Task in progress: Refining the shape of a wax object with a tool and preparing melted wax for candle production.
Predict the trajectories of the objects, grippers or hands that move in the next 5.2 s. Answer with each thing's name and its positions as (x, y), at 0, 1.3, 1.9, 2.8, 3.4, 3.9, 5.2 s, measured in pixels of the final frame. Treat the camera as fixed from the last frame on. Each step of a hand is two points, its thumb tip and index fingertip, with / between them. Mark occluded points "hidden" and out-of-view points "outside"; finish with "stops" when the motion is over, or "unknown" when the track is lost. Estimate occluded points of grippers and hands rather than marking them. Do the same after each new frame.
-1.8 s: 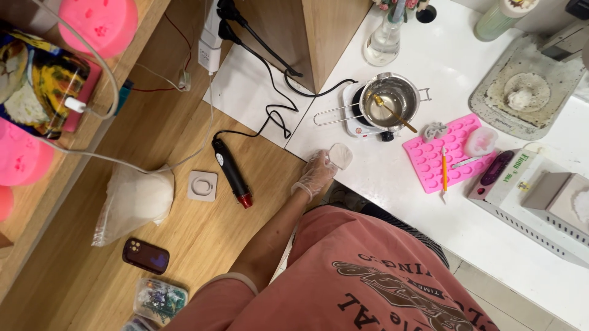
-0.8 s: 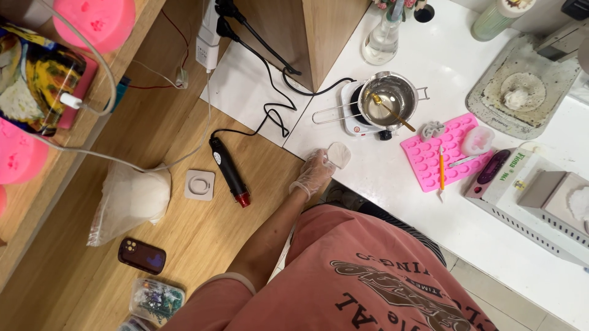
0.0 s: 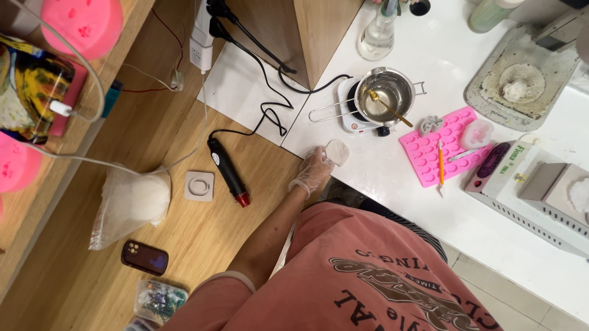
white petal-shaped wax piece: (337, 152) (322, 151) (273, 164) (347, 107) (363, 101) (359, 101) (378, 97)
long gold spoon: (390, 109) (390, 109) (390, 109) (404, 104) (417, 96) (421, 101) (422, 107)
left hand: (332, 162)/(324, 150) (328, 169)/(315, 140) (267, 176)/(260, 146) (331, 100)/(339, 88) (350, 93)/(356, 88) (349, 98)/(357, 91) (368, 94)/(370, 95)
right hand: (527, 216)/(522, 217) (408, 153)/(418, 139) (358, 178)/(363, 156) (419, 110)/(414, 105) (443, 118)/(438, 111) (434, 117)/(430, 110) (446, 133)/(442, 126)

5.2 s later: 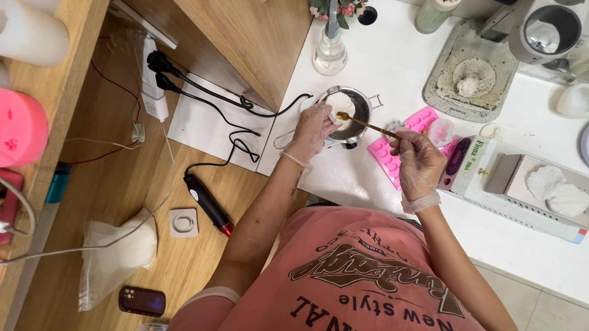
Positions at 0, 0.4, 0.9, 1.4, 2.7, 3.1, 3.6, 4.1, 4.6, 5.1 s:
white petal-shaped wax piece: (340, 108) (339, 109) (330, 114) (321, 112) (325, 110) (318, 116) (316, 115) (312, 114) (331, 111) (331, 113)
long gold spoon: (367, 125) (376, 114) (368, 126) (358, 127) (372, 115) (364, 115) (359, 116) (354, 122) (362, 122) (364, 123)
left hand: (329, 106)/(332, 106) (328, 105)/(333, 103) (319, 109)/(323, 109) (312, 108)/(317, 106) (313, 103)/(321, 105) (305, 110)/(312, 111) (303, 109)/(310, 109) (299, 108)/(306, 109) (319, 103)/(325, 108) (320, 104)/(326, 109)
right hand: (402, 139)/(397, 133) (407, 132)/(404, 126) (383, 127)/(377, 124) (380, 129)/(374, 127) (393, 125)/(388, 120) (386, 117)/(380, 114) (374, 115)/(370, 115) (380, 122)/(376, 121) (398, 130)/(393, 125) (390, 142)/(389, 135)

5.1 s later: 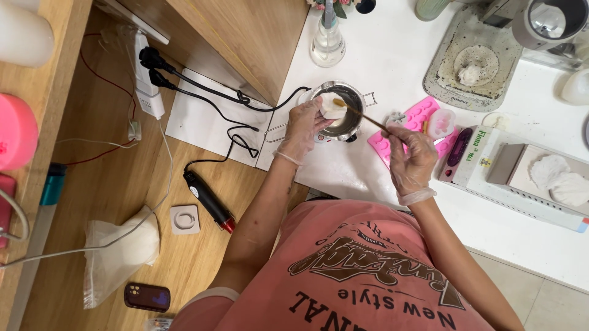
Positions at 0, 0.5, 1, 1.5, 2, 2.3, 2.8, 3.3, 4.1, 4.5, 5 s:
white petal-shaped wax piece: (331, 106) (326, 111) (319, 108) (327, 107) (321, 109) (318, 109) (327, 107) (325, 110) (329, 107) (330, 107) (325, 109)
left hand: (319, 97)/(326, 101) (313, 101)/(320, 106) (305, 99)/(313, 102) (314, 97)/(321, 103) (308, 101)/(315, 105) (306, 101)/(313, 104) (315, 99)/(320, 103) (313, 102)/(319, 106) (317, 99)/(322, 103) stops
right hand: (391, 135)/(391, 128) (378, 115)/(374, 112) (400, 118)/(396, 116) (383, 135)/(380, 133) (381, 116)/(378, 113) (385, 119)/(380, 118) (383, 135)/(382, 129) (386, 116)/(383, 112) (389, 135)/(386, 129) (389, 135)/(389, 133) (377, 115)/(374, 112)

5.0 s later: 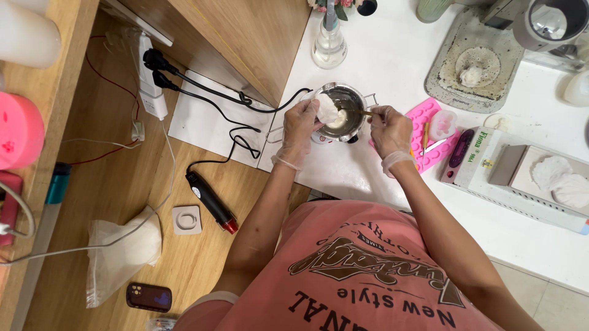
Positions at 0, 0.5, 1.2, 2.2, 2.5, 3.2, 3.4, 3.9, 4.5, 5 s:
long gold spoon: (363, 112) (355, 116) (365, 110) (360, 114) (361, 112) (357, 123) (360, 120) (353, 116) (359, 119) (359, 113)
right hand: (377, 114)/(373, 111) (385, 129)/(382, 124) (377, 119)/(376, 116) (377, 127)/(375, 128) (375, 116)/(371, 114) (381, 141)/(382, 135) (382, 139)/(381, 135) (370, 117)/(366, 117) (382, 137)/(381, 131) (374, 117)/(372, 115)

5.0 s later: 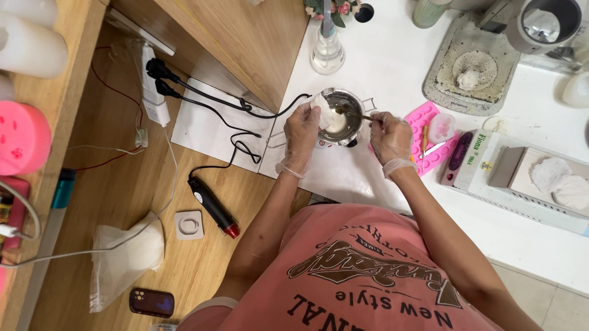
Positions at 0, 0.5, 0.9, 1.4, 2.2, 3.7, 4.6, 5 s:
long gold spoon: (360, 116) (358, 116) (357, 128) (360, 118) (357, 124) (357, 129) (360, 118) (357, 129)
right hand: (375, 120)/(373, 118) (384, 129)/(381, 125) (378, 147)/(376, 142) (373, 124)/(373, 122) (378, 142)/(377, 139) (379, 149)/(375, 143) (384, 126)/(380, 123) (377, 150)/(374, 144)

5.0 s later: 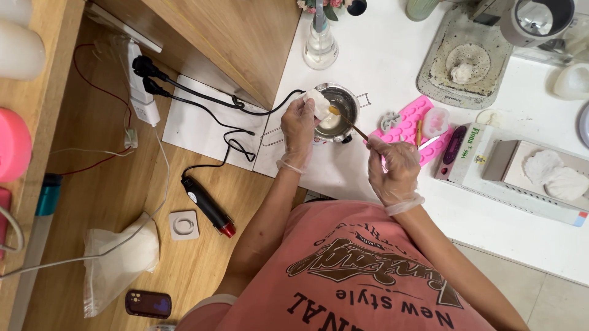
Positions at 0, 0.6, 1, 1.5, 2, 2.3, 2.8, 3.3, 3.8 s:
white petal-shaped wax piece: (318, 104) (321, 108) (319, 110) (322, 110) (323, 112) (320, 113) (324, 115) stops
long gold spoon: (354, 127) (357, 117) (358, 111) (350, 125) (363, 111) (358, 117) (355, 114) (353, 116) (358, 119)
left hand: (310, 99)/(314, 99) (313, 104)/(316, 102) (307, 104)/(312, 103) (309, 101)/(317, 108) (309, 103)/(317, 110) (308, 107)/(315, 109) (311, 106)/(318, 111) stops
right hand: (374, 148)/(371, 142) (371, 120)/(369, 119) (385, 121)/(383, 117) (375, 143)/(374, 137) (379, 121)/(378, 118) (372, 120)/(369, 118) (386, 127)/(383, 123) (375, 134)/(377, 135) (369, 119)/(366, 119)

